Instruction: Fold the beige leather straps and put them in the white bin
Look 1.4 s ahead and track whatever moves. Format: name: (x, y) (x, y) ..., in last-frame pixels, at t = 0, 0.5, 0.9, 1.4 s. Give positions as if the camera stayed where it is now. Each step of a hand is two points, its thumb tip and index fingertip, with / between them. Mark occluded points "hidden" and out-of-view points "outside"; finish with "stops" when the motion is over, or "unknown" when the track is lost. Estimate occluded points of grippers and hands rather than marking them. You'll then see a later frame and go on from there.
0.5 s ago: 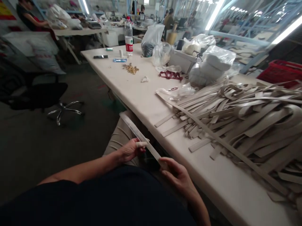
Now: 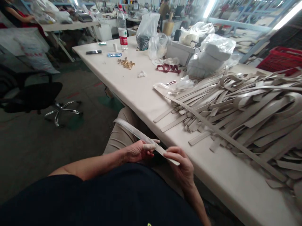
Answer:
beige leather strap in clear sleeve: (148, 141) (151, 159) (155, 169) (185, 173)
left hand: (157, 147)/(158, 144) (119, 120)/(125, 120) (159, 135)/(161, 141) (189, 173)/(191, 160)
right hand: (167, 158)/(164, 156) (189, 167)/(181, 171) (184, 160)/(175, 160) (206, 163)/(195, 157)

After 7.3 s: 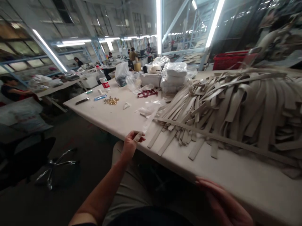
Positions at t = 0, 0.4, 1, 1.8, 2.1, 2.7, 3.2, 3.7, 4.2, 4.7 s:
beige leather strap: (210, 136) (210, 136) (210, 136) (209, 141) (196, 171) (191, 194) (191, 173) (180, 171) (178, 168) (174, 165)
clear plastic sleeve: (149, 121) (155, 135) (158, 136) (151, 131) (155, 135) (165, 144) (157, 141) (161, 147) (157, 144) (157, 144)
left hand: (143, 133)/(142, 134) (147, 155)/(147, 158) (160, 170)/(162, 167) (152, 146)/(153, 144) (160, 140)/(164, 137) (178, 151)/(177, 151) (160, 140)/(163, 141) (170, 150)/(173, 152) (165, 142)/(170, 145) (165, 148)/(167, 148)
right hand: (206, 194)/(198, 184) (159, 149)/(156, 144) (152, 150)/(153, 147) (182, 131)/(181, 131) (174, 159)/(175, 158) (197, 214)/(191, 210) (189, 175)/(185, 182) (178, 173)/(179, 184) (181, 176)/(181, 186) (179, 178)/(176, 164)

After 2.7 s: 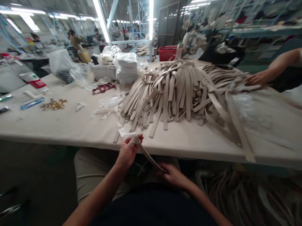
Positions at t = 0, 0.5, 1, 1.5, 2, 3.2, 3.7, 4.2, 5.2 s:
beige leather strap: (153, 163) (148, 148) (141, 150) (138, 149) (135, 147) (134, 157) (127, 162) (122, 153) (121, 150)
clear plastic sleeve: (126, 133) (118, 133) (123, 137) (119, 135) (119, 136) (121, 142) (118, 141) (123, 145) (132, 154)
left hand: (137, 134)/(138, 135) (121, 131)/(124, 131) (132, 136)/(135, 137) (127, 131)/(131, 132) (126, 136)/(129, 136) (123, 136)/(124, 134) (124, 141)/(129, 144) (118, 137)/(123, 137) (126, 143)/(129, 142)
right hand: (161, 173)/(157, 173) (148, 149)/(148, 156) (141, 152)/(144, 160) (143, 154)/(145, 160) (143, 156)/(139, 146) (152, 174)/(152, 177) (148, 172)/(140, 170) (136, 160)/(138, 167) (135, 159)/(139, 165)

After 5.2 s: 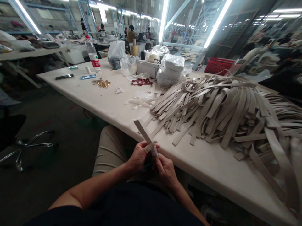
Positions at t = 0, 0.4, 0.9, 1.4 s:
right hand: (155, 157)/(154, 164) (153, 154)/(151, 158) stops

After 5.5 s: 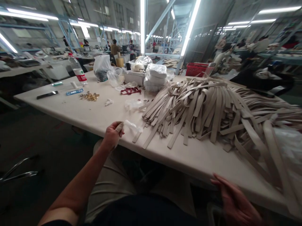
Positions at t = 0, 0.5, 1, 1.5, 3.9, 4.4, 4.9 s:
clear plastic sleeve: (131, 126) (148, 145) (163, 138) (165, 137) hidden hidden (93, 143)
left hand: (124, 124)/(124, 125) (142, 127)/(143, 125) (150, 138)/(149, 143) (163, 160)/(162, 165) unknown

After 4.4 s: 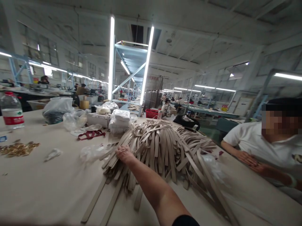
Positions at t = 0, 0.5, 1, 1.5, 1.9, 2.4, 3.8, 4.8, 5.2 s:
clear plastic sleeve: hidden outside (47, 216) (122, 159) (107, 158) (114, 159) outside outside outside
bunch of beige leather straps: hidden (128, 156) (126, 170) (167, 128) (125, 164) hidden hidden hidden hidden
beige leather strap: hidden hidden hidden hidden hidden (179, 145) outside outside outside
right hand: (117, 154)/(117, 154) (137, 160)/(131, 154) (134, 173)/(127, 168) (176, 123)/(170, 122) (122, 180)/(119, 182) (190, 144)/(185, 142) outside unknown

